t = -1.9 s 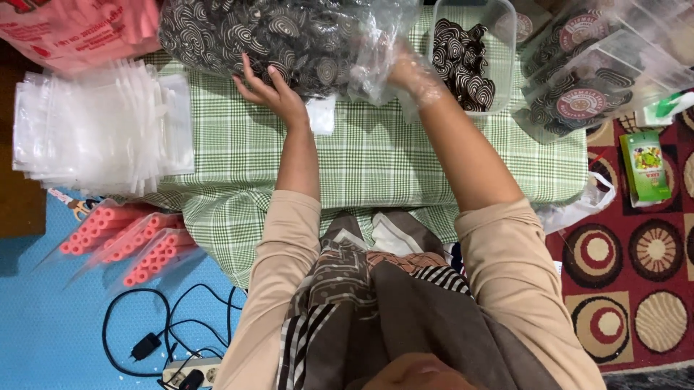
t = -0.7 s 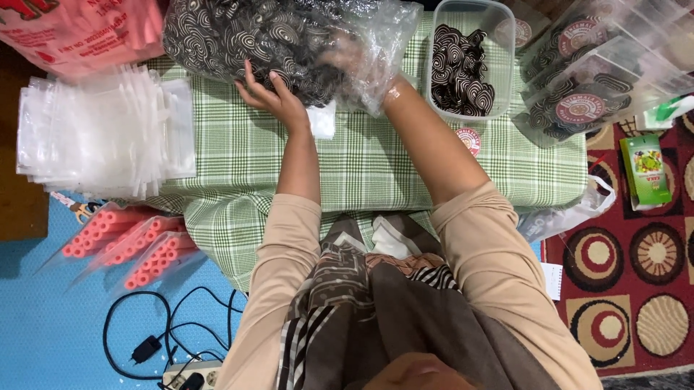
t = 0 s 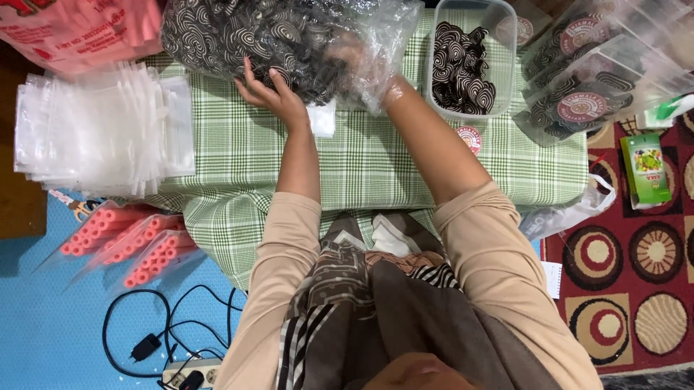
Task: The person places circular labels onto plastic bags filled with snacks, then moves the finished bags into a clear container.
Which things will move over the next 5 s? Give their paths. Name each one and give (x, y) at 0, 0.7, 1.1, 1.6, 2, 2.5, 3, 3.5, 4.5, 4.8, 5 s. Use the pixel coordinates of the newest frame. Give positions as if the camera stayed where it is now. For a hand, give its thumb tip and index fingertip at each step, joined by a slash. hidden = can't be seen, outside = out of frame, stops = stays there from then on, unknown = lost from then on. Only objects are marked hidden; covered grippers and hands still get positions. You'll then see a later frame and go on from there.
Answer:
handful of dark spiral snacks: (334, 56) (392, 56) (430, 47) (466, 54) hidden hidden hidden hidden hidden hidden hidden
handful of dark spiral snacks: hidden hidden hidden hidden hidden hidden hidden hidden (330, 56) (341, 50) (369, 56)
right hand: (343, 75)/(325, 54) (364, 57)/(379, 36) (416, 61)/(435, 51) (459, 69)/(470, 42) (482, 47)/(479, 30) (399, 78)/(391, 53) (317, 65)/(323, 30) (335, 100)/(311, 59) (331, 62)/(328, 45) (343, 53)/(339, 56) (368, 48)/(361, 56)

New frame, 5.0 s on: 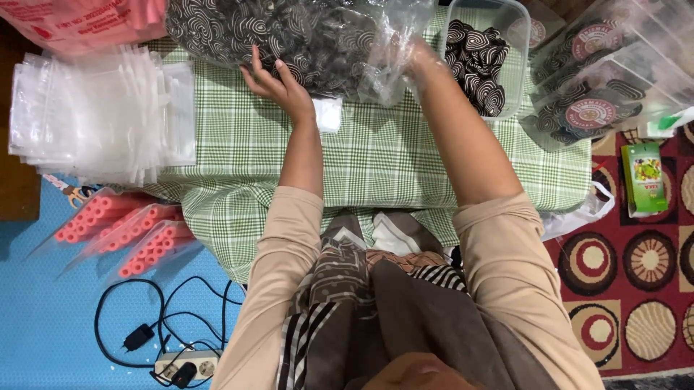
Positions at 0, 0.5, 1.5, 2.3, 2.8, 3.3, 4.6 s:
handful of dark spiral snacks: (380, 50) (426, 61) (488, 63) hidden hidden hidden hidden
right hand: (379, 42)/(371, 49) (418, 70)/(434, 35) (480, 77)/(495, 49) (503, 45)/(492, 45) (383, 104)/(385, 59) (348, 78)/(338, 63) (336, 69)/(328, 56)

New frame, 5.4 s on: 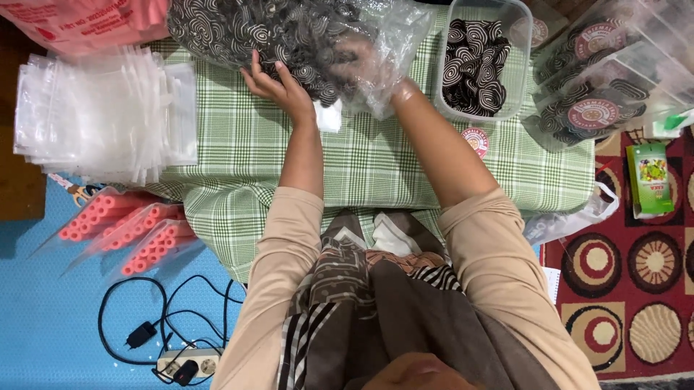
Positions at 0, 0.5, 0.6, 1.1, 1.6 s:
handful of dark spiral snacks: (340, 58) (394, 72) (408, 78) (443, 66) (481, 61)
right hand: (338, 89)/(329, 55) (394, 62)/(393, 58) (401, 66)/(412, 52) (440, 62)/(451, 53) (476, 62)/(495, 41)

